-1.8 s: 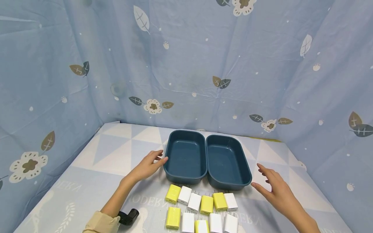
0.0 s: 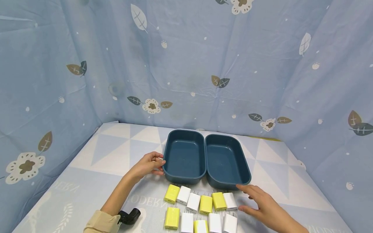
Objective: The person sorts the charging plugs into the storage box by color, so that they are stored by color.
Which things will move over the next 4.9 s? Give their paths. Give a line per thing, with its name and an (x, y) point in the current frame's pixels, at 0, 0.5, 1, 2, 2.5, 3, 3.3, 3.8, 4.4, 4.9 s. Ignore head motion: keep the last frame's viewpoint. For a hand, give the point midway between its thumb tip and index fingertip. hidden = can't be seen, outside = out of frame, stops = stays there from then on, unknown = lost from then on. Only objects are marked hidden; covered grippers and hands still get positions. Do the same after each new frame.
white charging plug: (230, 201) (230, 201) (230, 201) (231, 201) (233, 201) (231, 197) (227, 191) (216, 181) (203, 172) (194, 167)
right hand: (236, 197) (231, 201) (229, 202) (231, 204) (234, 203) (231, 199) (228, 194) (217, 185) (203, 174) (193, 169)

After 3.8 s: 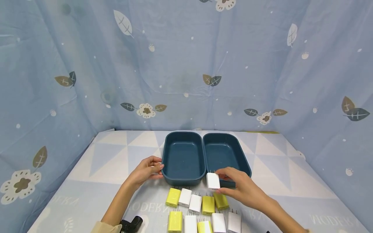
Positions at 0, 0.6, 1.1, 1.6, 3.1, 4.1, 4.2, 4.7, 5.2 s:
white charging plug: (213, 181) (200, 173) (191, 169) (182, 167) (172, 171) stops
right hand: (215, 184) (201, 175) (191, 170) (181, 168) (171, 171) (183, 173) (186, 174) (200, 181) (212, 191)

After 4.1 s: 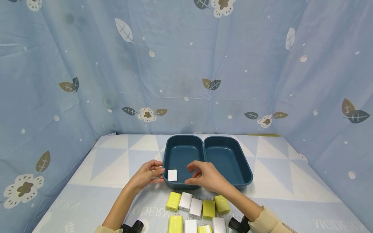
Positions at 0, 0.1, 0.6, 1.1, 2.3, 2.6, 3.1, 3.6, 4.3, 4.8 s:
white charging plug: (235, 225) (235, 225) (235, 225) (235, 225) (235, 225) (236, 224) (236, 224) (238, 221) (228, 201) (213, 182)
right hand: (184, 176) (186, 177) (200, 184) (212, 194) (236, 232) (234, 230) (235, 228) (236, 225) (228, 203) (212, 185)

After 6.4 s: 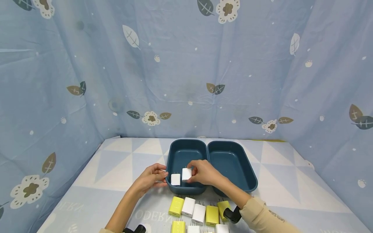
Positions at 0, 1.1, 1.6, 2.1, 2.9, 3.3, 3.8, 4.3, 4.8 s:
right hand: (185, 176) (183, 179) (187, 178) (201, 187) (221, 206) (227, 214) (232, 225) (225, 232) outside

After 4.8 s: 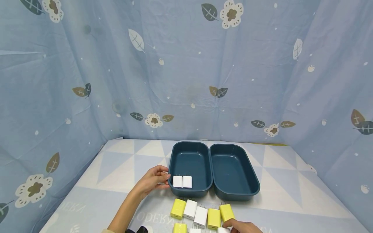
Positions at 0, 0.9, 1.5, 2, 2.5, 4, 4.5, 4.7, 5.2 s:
white charging plug: (224, 230) (226, 229) (226, 214) (214, 194) (206, 184) (197, 178) (197, 183) stops
right hand: outside outside (225, 215) (213, 197) (205, 185) (195, 179) (194, 180) (195, 180) (199, 186)

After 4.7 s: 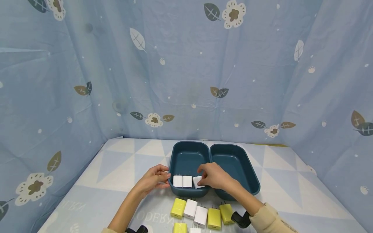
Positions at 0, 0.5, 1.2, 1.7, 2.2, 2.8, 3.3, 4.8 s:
white charging plug: (200, 216) (200, 216) (200, 216) (200, 216) (200, 216) (200, 216) (200, 214) (195, 181)
right hand: (195, 179) (199, 186) (200, 211) (198, 219) (198, 221) (198, 220) (198, 218) (193, 183)

